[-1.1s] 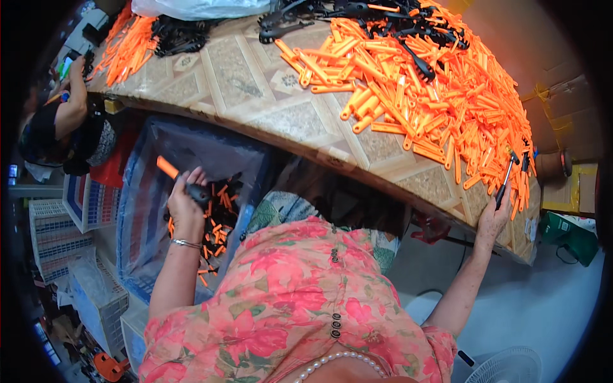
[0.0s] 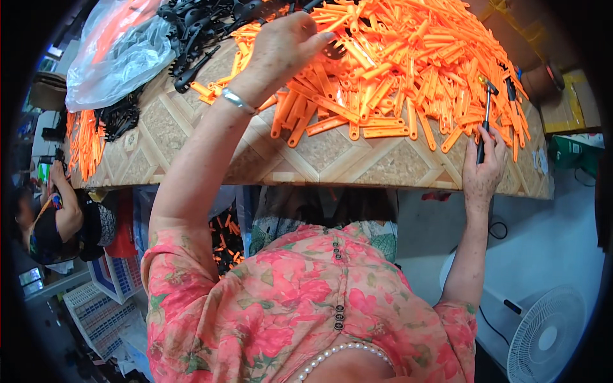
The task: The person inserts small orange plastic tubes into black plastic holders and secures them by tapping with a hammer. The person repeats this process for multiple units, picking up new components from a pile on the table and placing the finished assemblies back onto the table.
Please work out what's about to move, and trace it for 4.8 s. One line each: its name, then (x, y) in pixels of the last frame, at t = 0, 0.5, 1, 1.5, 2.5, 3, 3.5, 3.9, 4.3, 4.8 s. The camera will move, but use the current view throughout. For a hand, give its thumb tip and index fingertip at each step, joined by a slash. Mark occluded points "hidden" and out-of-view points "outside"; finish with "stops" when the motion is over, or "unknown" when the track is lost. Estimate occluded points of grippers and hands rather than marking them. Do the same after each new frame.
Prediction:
black plastic pasta-spoon head: (328, 45) (324, 150) (346, 203) (338, 174) (318, 165) (311, 164) (332, 165) (362, 177) (369, 195) (362, 208)
orange plastic handle tube: hidden hidden hidden hidden hidden (295, 72) (343, 161) (370, 187) (380, 203) (370, 214)
left hand: (329, 38)/(313, 36) (319, 149)/(318, 127) (340, 213)/(344, 185) (331, 183)/(341, 177) (300, 170)/(312, 163) (289, 172)/(300, 165) (322, 183)/(328, 183) (350, 196)/(358, 199) (356, 213)/(356, 212) (353, 226)/(352, 222)
right hand: (472, 142)/(480, 127) (409, 154)/(411, 128) (356, 167)/(348, 157) (391, 138)/(393, 124) (361, 83)/(361, 67) (306, 76)/(307, 63) (367, 158)/(352, 151) (379, 195)/(367, 176) (385, 210)/(375, 192) (372, 219)/(361, 205)

